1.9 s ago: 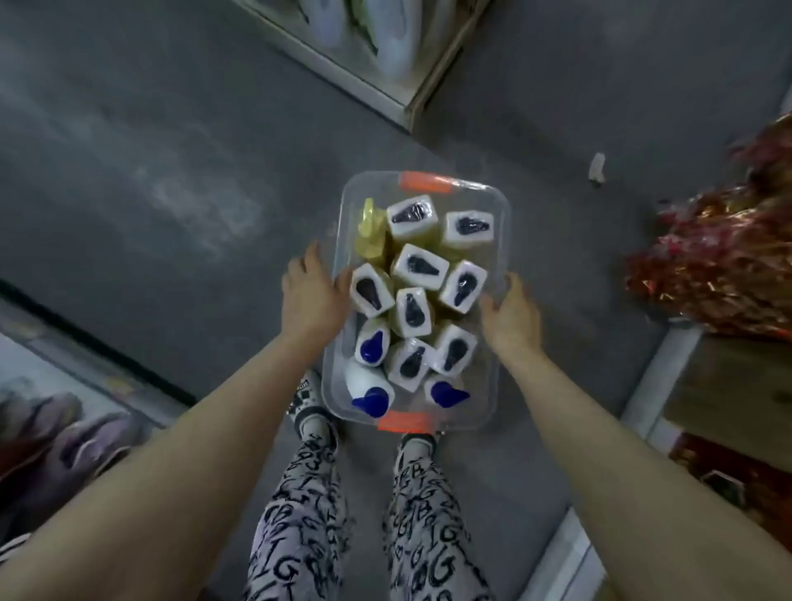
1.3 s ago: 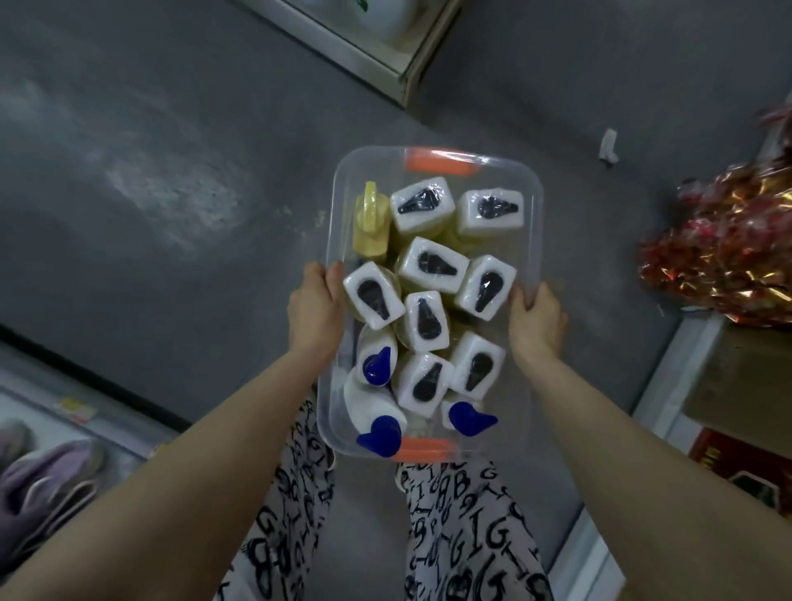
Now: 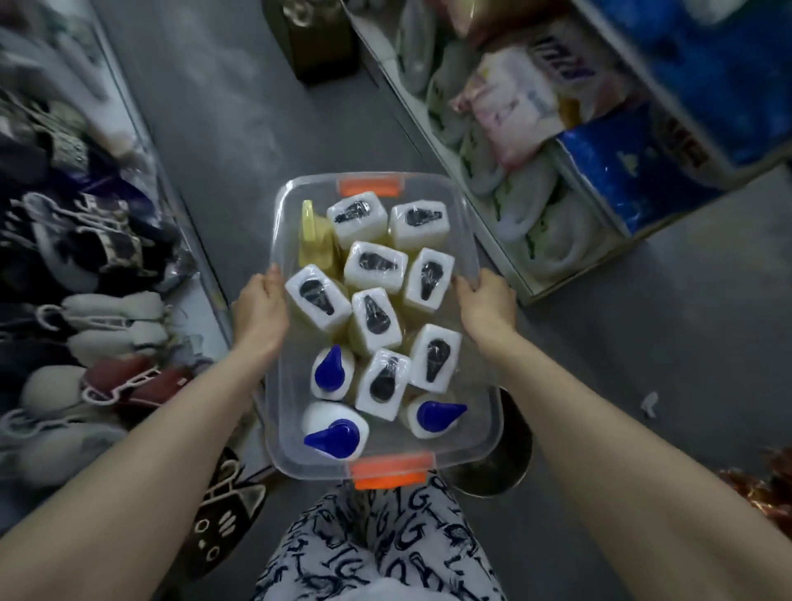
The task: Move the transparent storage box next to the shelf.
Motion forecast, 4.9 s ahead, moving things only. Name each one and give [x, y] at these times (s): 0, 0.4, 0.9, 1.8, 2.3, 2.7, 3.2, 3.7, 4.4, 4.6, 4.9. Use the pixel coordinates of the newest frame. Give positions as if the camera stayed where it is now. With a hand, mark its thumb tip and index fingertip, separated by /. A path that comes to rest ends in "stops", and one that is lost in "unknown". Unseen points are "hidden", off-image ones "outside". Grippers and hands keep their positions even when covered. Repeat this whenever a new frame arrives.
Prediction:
transparent storage box with orange latches: [382, 327] [351, 200] [298, 45] outside outside outside outside outside outside outside outside
yellow shampoo bottle with white cap: [427, 280] [386, 144] outside outside outside outside outside outside outside outside outside
yellow shampoo bottle with white cap: [434, 358] [400, 206] [336, 32] outside outside outside outside outside outside outside outside
yellow shampoo bottle with white cap: [375, 320] [344, 185] [289, 27] outside outside outside outside outside outside outside outside
left hand: [270, 262]/[278, 291] [232, 136]/[246, 175] outside/[206, 30] outside outside outside outside outside outside outside outside
right hand: [462, 275]/[463, 286] [418, 146]/[424, 159] outside/[360, 7] outside outside outside outside outside outside outside outside

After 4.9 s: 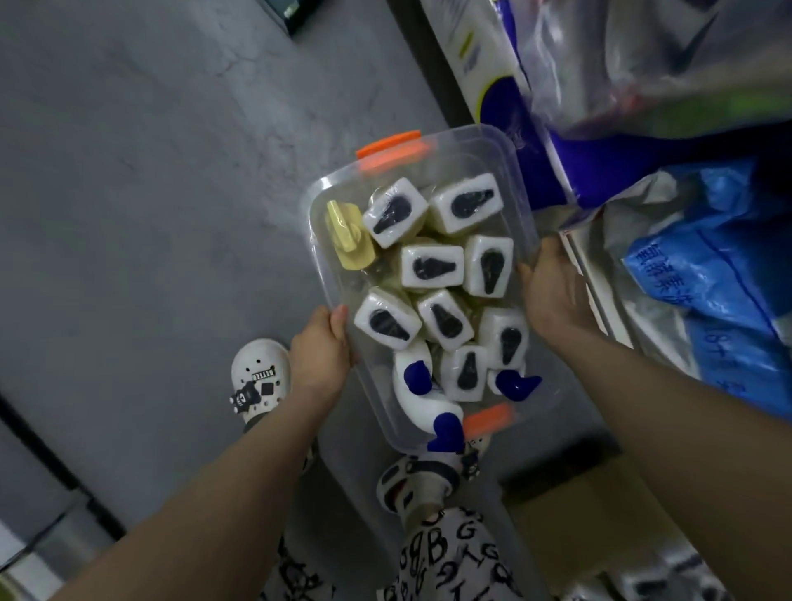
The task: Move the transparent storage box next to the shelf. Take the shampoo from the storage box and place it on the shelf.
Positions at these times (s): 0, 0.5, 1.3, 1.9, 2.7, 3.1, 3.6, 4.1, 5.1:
yellow shampoo bottle with white cap: [489, 268] [490, 266] [496, 268] [580, 313] hidden hidden hidden hidden hidden
left hand: [341, 301]/[342, 334] [349, 326]/[336, 319] [455, 270]/[495, 222] [501, 321]/[567, 238] unknown
right hand: [524, 261]/[539, 255] [539, 295]/[542, 260] [468, 277]/[498, 275] [595, 340]/[597, 284] unknown

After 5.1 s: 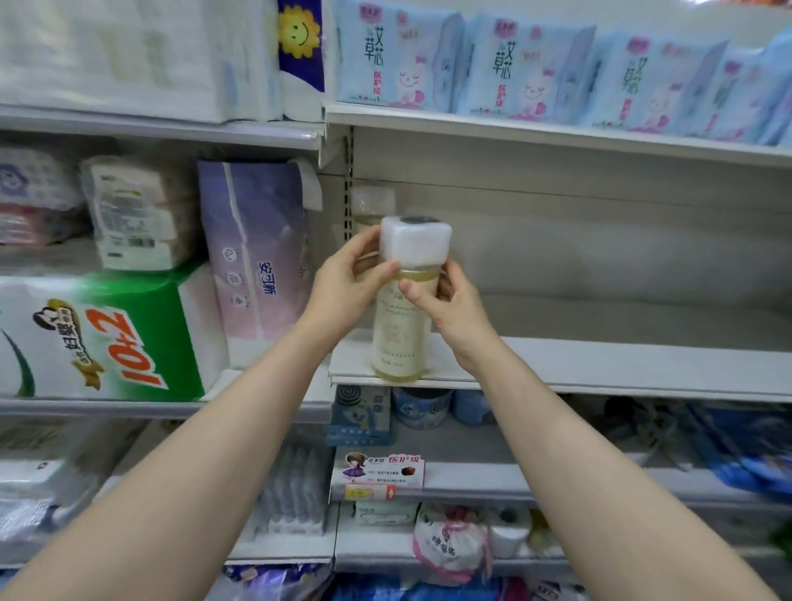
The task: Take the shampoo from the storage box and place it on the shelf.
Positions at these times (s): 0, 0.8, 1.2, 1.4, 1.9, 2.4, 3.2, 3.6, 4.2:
yellow shampoo bottle with white cap: [407, 299] [402, 294] [415, 270] [420, 260] [424, 248] [427, 242] [414, 263] [414, 263] hidden
left hand: [395, 266]/[387, 229] [378, 354]/[377, 316] [395, 328]/[389, 290] [401, 318]/[394, 281] [411, 312]/[401, 274] [417, 306]/[402, 270] [372, 385]/[371, 350] [311, 526]/[316, 491] outside
right hand: [399, 285]/[418, 259] [405, 357]/[428, 330] [416, 322]/[434, 304] [419, 313]/[435, 298] [426, 299]/[437, 283] [425, 294]/[436, 275] [398, 377]/[395, 356] [352, 514]/[337, 502] outside

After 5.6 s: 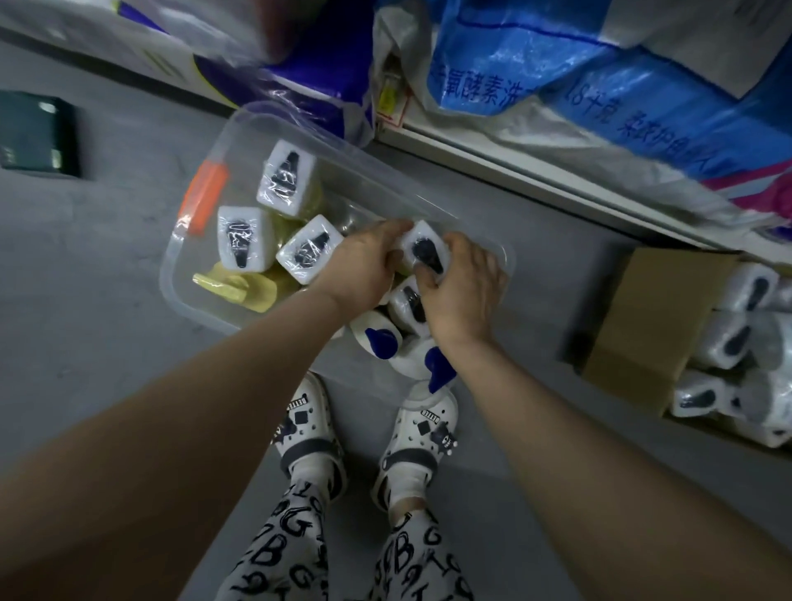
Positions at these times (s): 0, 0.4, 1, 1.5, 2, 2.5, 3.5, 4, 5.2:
yellow shampoo bottle with white cap: [423, 252] [419, 248] [451, 245] [632, 167] hidden hidden hidden hidden hidden
left hand: [390, 253]/[404, 221] [400, 257]/[412, 218] [420, 273]/[435, 197] [502, 319]/[493, 83] unknown
right hand: [419, 263]/[443, 239] [415, 265]/[434, 239] [445, 276]/[461, 223] [629, 229]/[667, 28] unknown

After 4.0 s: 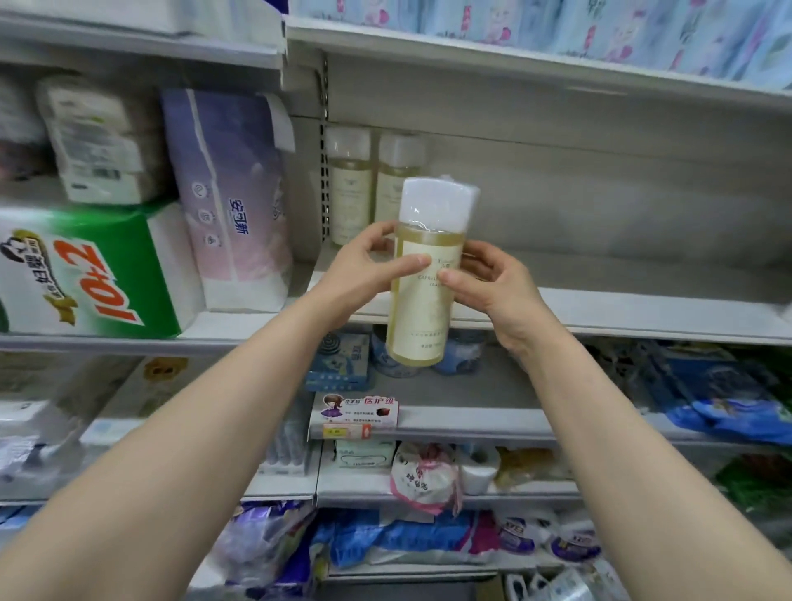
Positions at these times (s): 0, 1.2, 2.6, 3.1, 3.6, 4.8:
yellow shampoo bottle with white cap: [427, 273] [444, 244] [450, 200] [447, 197] [450, 195] hidden
left hand: [427, 259]/[416, 227] [426, 291]/[407, 257] [427, 263]/[422, 230] [434, 258]/[422, 229] [430, 271]/[425, 245] [308, 524]/[316, 502]
right hand: [438, 276]/[451, 246] [431, 309]/[457, 270] [432, 253]/[458, 233] [430, 249]/[454, 229] [440, 268]/[446, 251] [340, 535]/[335, 520]

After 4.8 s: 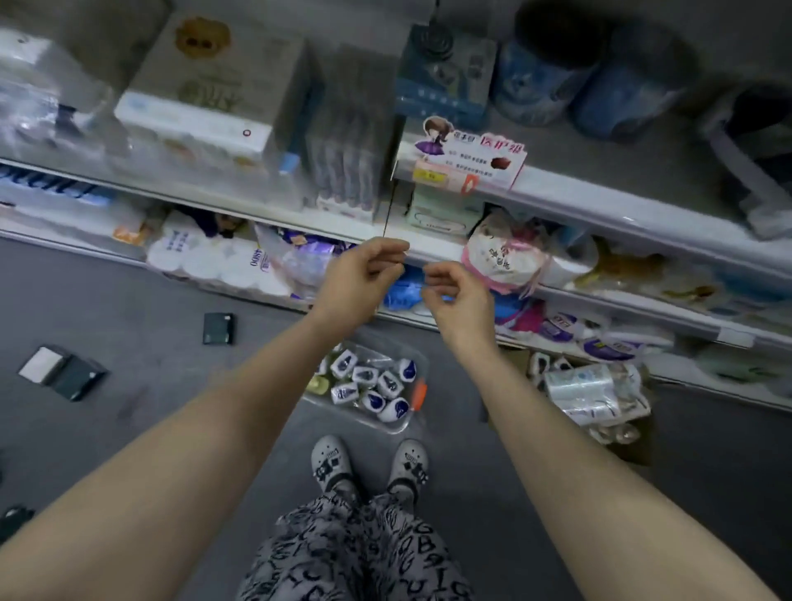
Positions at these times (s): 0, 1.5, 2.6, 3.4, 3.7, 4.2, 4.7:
yellow shampoo bottle with white cap: [365, 377] [363, 373] [365, 368] [379, 353] [405, 350] [488, 333] [778, 234]
left hand: [394, 271]/[405, 250] [356, 382]/[355, 365] [357, 380]/[357, 357] [379, 349]/[376, 330] [404, 330]/[400, 313] [483, 268]/[483, 242] [726, 93]/[689, 68]
right hand: [426, 291]/[424, 274] [374, 382]/[372, 364] [376, 378]/[371, 361] [393, 347]/[401, 327] [418, 325]/[422, 308] [517, 270]/[509, 256] [761, 107]/[699, 116]

